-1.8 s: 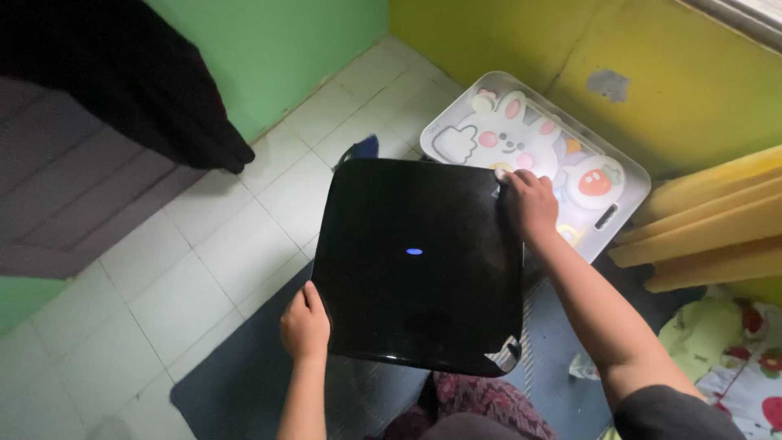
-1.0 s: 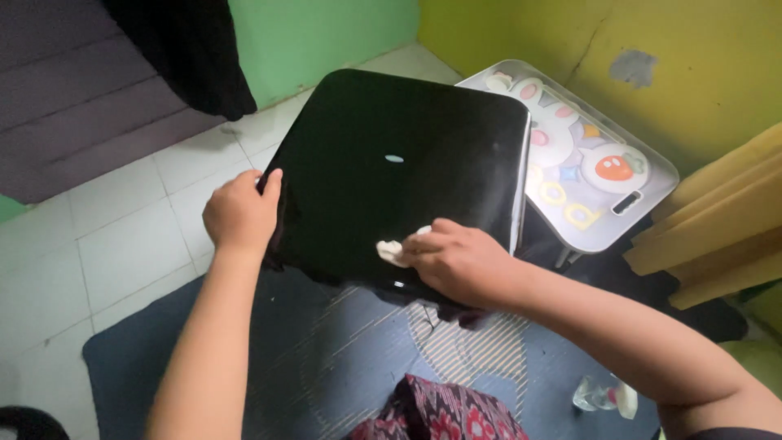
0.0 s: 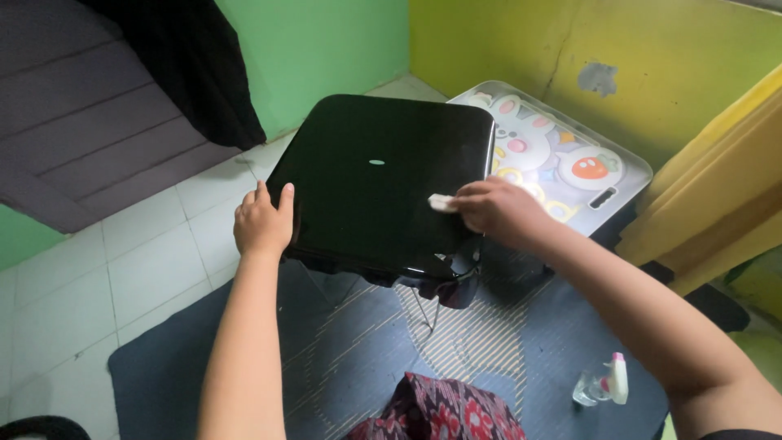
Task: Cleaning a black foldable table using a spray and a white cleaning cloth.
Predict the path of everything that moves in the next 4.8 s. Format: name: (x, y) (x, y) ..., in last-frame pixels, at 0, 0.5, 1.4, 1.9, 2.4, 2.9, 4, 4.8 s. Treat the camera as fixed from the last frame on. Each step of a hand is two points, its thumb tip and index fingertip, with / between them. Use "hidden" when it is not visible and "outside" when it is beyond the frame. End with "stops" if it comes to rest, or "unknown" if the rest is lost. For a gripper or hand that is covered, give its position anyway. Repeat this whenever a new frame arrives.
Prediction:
white cleaning cloth: (444, 203) (467, 249) (434, 258) (471, 231) (501, 234) (493, 233) (488, 294) (488, 289)
left hand: (289, 188)/(259, 181) (288, 188)/(258, 181) (288, 186)/(261, 181) (289, 187)/(261, 181) (290, 185)/(262, 178) (289, 184)/(262, 180) (332, 196)/(314, 182) (405, 208)/(386, 179)
right hand: (465, 220)/(448, 210) (484, 267)/(459, 262) (459, 274)/(441, 258) (493, 255)/(480, 241) (512, 253)/(503, 238) (497, 245)/(497, 234) (473, 313)/(489, 301) (480, 306)/(491, 294)

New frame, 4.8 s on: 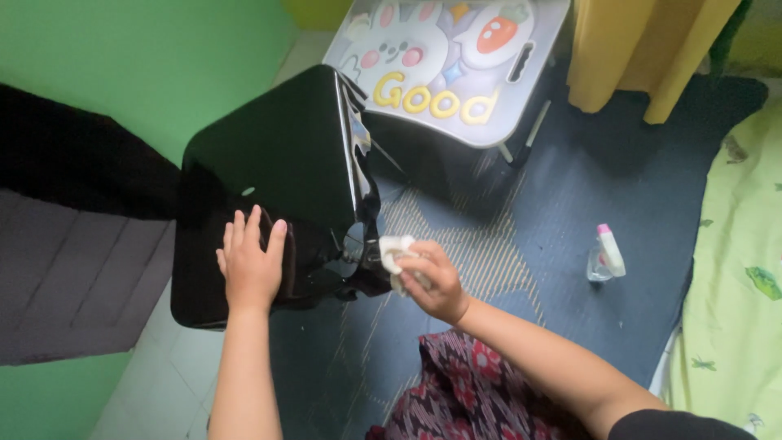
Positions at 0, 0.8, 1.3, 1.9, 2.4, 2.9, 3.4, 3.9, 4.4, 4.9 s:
white cleaning cloth: (397, 255) (346, 98) (344, 63) (362, 84) (360, 99) (348, 93) (367, 194) (338, 141) (346, 241) (379, 244)
left hand: (282, 223)/(255, 202) (283, 225)/(253, 205) (283, 224)/(253, 203) (281, 232)/(249, 211) (281, 232)/(250, 212) (282, 232)/(252, 212) (277, 229)/(249, 209) (277, 227)/(247, 210) (271, 223)/(240, 207) (271, 223)/(239, 207)
right hand: (399, 274)/(398, 261) (353, 108)/(354, 102) (349, 58)/(350, 59) (368, 65)/(360, 78) (364, 112)/(360, 111) (356, 109)/(352, 94) (372, 215)/(367, 195) (351, 158)/(346, 138) (362, 267)/(352, 245) (387, 262)/(377, 243)

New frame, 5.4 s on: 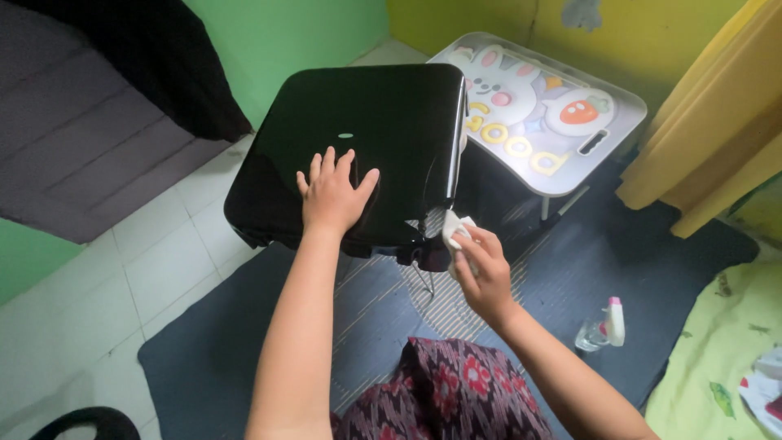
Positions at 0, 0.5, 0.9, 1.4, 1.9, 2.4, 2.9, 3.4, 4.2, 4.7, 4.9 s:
white cleaning cloth: (456, 232) (430, 268) (434, 281) (414, 279) (415, 289) (395, 234) (419, 241) (442, 242) (392, 140) (388, 141) (405, 140)
left hand: (374, 175)/(349, 152) (373, 176)/(348, 154) (371, 177)/(345, 153) (371, 178)/(345, 155) (372, 179)/(346, 156) (290, 189)/(267, 173) stops
right hand: (460, 255)/(457, 238) (421, 295)/(412, 271) (424, 308)/(430, 290) (393, 306)/(415, 267) (400, 327)/(410, 291) (390, 271)/(361, 254) (411, 281)/(393, 267) (420, 283)/(407, 257) (387, 154)/(391, 151) (386, 166)/(377, 120) (418, 211)/(398, 179)

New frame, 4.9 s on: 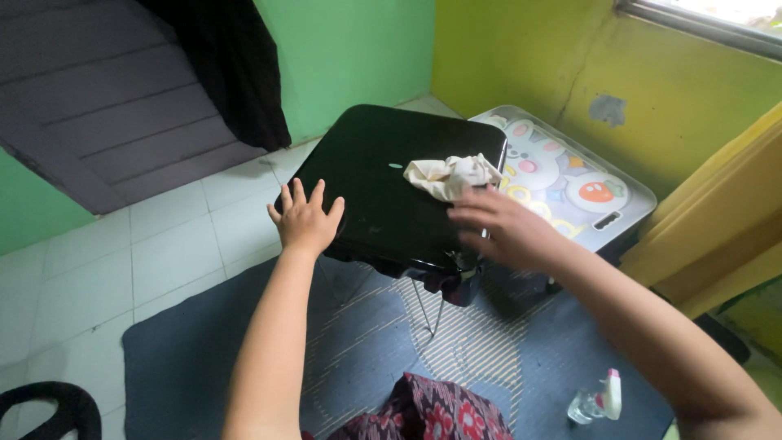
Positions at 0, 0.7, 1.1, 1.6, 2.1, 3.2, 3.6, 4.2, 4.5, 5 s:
white cleaning cloth: (451, 176) (451, 176) (451, 176) (451, 176) (451, 176) (451, 176) (435, 179) (420, 206) (392, 231) (428, 219)
left hand: (339, 200)/(321, 179) (353, 274)/(348, 212) (369, 260)/(356, 207) (358, 258)/(352, 209) (358, 258)/(350, 208) (355, 261)/(334, 203) (324, 243)/(283, 199) (325, 241)/(283, 198) (324, 243)/(282, 198) (431, 250)/(433, 215)
right hand: (465, 239)/(454, 207) (457, 302)/(462, 258) (453, 301)/(448, 239) (449, 291)/(451, 239) (443, 303)/(443, 245) (468, 223)/(480, 185) (443, 199)/(434, 173) (437, 224)/(425, 208) (408, 253)/(395, 209) (458, 312)/(468, 285)

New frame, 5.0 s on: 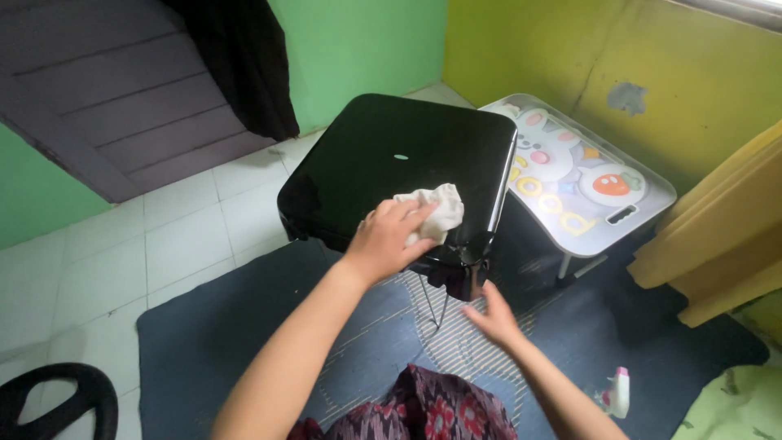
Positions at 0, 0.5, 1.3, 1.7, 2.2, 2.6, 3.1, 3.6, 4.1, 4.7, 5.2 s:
white cleaning cloth: (430, 213) (314, 189) (338, 189) (291, 200) (368, 242) (403, 223) (389, 215) (289, 193) (283, 221) (265, 200) (265, 174)
left hand: (432, 245)/(434, 208) (323, 211)/(323, 195) (359, 205)/(351, 199) (302, 215)/(286, 207) (399, 253)/(372, 241) (442, 250)/(420, 239) (420, 235)/(402, 221) (298, 212)/(277, 203) (297, 232)/(279, 220) (280, 213)/(265, 196) (264, 164)/(266, 158)
right hand: (464, 306)/(475, 278) (449, 292)/(453, 276) (446, 272)/(443, 275) (441, 274)/(449, 261) (432, 260)/(430, 267) (371, 258)/(368, 262) (409, 245)/(406, 243) (442, 273)/(438, 275) (441, 281)/(437, 277) (441, 297)/(439, 280) (450, 306)/(447, 290)

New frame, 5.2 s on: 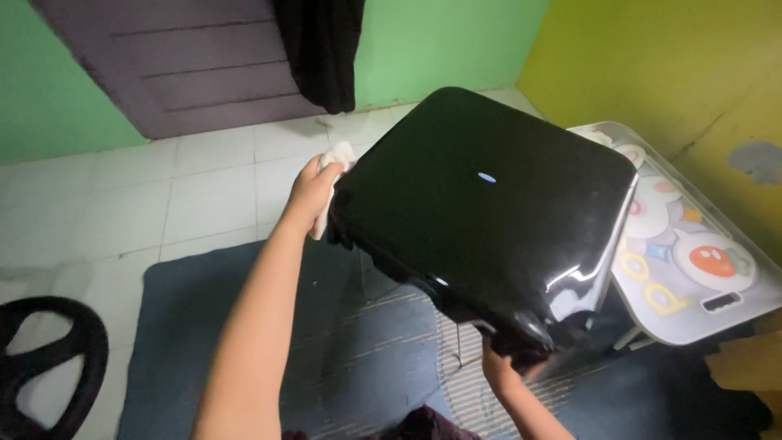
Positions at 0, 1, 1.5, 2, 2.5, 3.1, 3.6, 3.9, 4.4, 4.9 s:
white cleaning cloth: (334, 174) (383, 142) (471, 204) (372, 127) (396, 91) (398, 119) (376, 109) (443, 87) (434, 85) (437, 110)
left hand: (337, 164)/(339, 155) (404, 155)/(422, 123) (494, 215)/(514, 182) (377, 117)/(372, 115) (402, 84)/(401, 66) (354, 132)/(330, 116) (347, 151)/(346, 159) (353, 139)/(353, 150) stops
right hand: (488, 345)/(488, 326) (639, 274)/(632, 262) (601, 240)/(631, 211) (612, 248)/(638, 222) (614, 247)/(635, 224) (597, 137)/(636, 99) (345, 118)/(346, 117) (416, 93)/(421, 84) (422, 77)/(426, 79) (441, 92)/(455, 98)

